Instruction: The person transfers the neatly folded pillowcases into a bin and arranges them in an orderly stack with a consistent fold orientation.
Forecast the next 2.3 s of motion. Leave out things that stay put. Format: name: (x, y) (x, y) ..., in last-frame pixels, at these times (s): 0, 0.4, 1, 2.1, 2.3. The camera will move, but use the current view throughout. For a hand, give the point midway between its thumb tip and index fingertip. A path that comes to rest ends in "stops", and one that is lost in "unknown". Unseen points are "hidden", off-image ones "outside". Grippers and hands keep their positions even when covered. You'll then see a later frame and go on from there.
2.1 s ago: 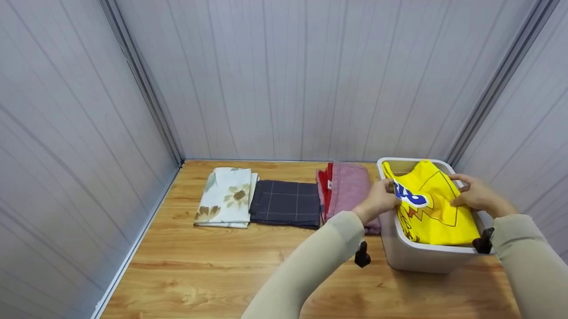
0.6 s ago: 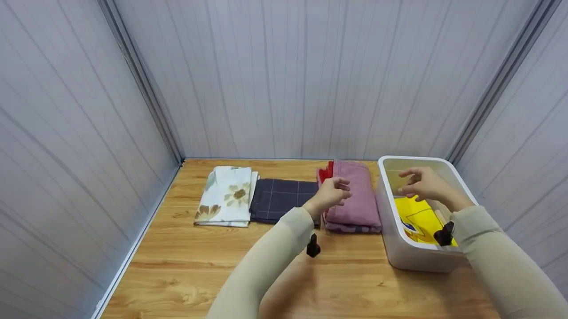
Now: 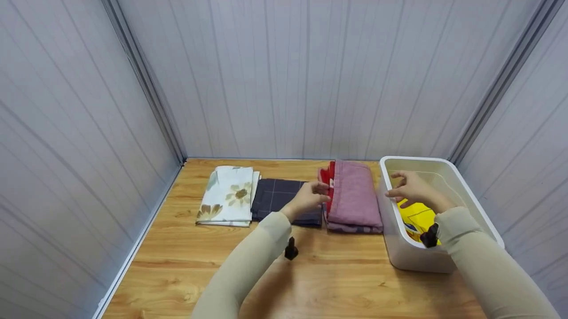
left hand: (327, 192) (312, 196) (297, 212) (287, 215) (287, 214)
right hand: (386, 184) (384, 186) (385, 188) (371, 179) (361, 180)

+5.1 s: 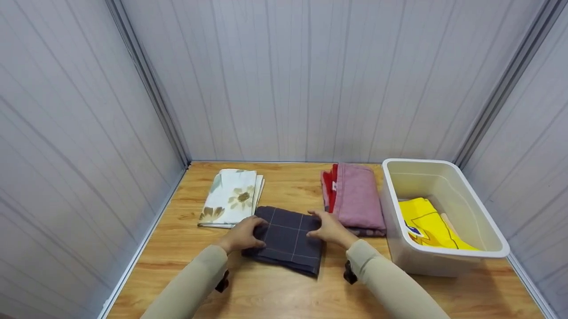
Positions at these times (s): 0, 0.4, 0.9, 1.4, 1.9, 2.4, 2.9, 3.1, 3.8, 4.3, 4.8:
dark gray checked pillowcase: (287, 238) (286, 238) (286, 238) (286, 238) (286, 238) (287, 239) (288, 241) (291, 242) (299, 238) (305, 230) (314, 228)
left hand: (264, 233) (264, 235) (264, 238) (264, 238) (264, 239) (264, 239) (260, 213) (261, 203) (275, 208) (290, 201) (297, 199)
right hand: (305, 222) (303, 223) (300, 224) (300, 224) (297, 224) (297, 218) (300, 216) (300, 217) (315, 215) (319, 213) (316, 208)

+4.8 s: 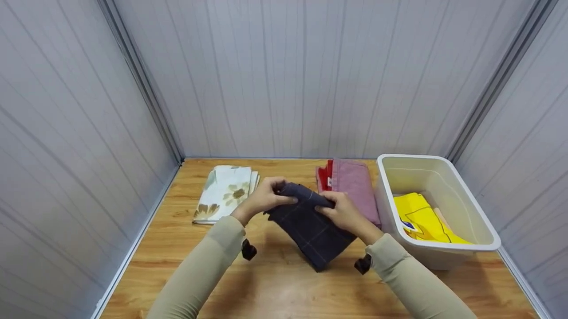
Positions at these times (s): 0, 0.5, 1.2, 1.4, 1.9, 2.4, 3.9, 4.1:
dark gray checked pillowcase: (310, 224) (312, 217) (313, 207) (313, 204) (319, 198) (318, 198) (339, 185) (343, 183)
left hand: (293, 195) (275, 193) (290, 203) (293, 200) (294, 195) (290, 187) (315, 171) (318, 169)
right hand: (312, 204) (314, 196) (318, 187) (320, 185) (331, 180) (331, 182) (354, 175) (357, 171)

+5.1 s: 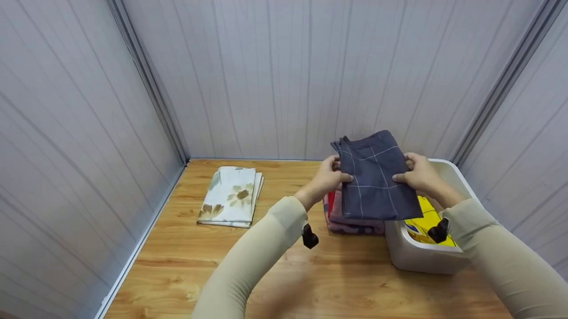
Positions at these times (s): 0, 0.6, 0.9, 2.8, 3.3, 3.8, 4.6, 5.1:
dark gray checked pillowcase: (377, 178) (389, 181) (394, 185) (420, 199) (426, 198) (420, 216) stops
left hand: (347, 166) (359, 167) (363, 170) (399, 188) (404, 188) (398, 184) (360, 176) (337, 174)
right hand: (390, 170) (407, 168) (412, 172) unknown

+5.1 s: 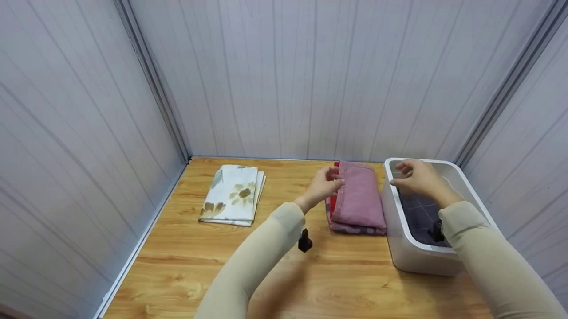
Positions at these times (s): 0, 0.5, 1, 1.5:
left hand: (340, 173) (322, 173) (302, 174) (285, 181)
right hand: (390, 174) (370, 169) (350, 173) (334, 179)

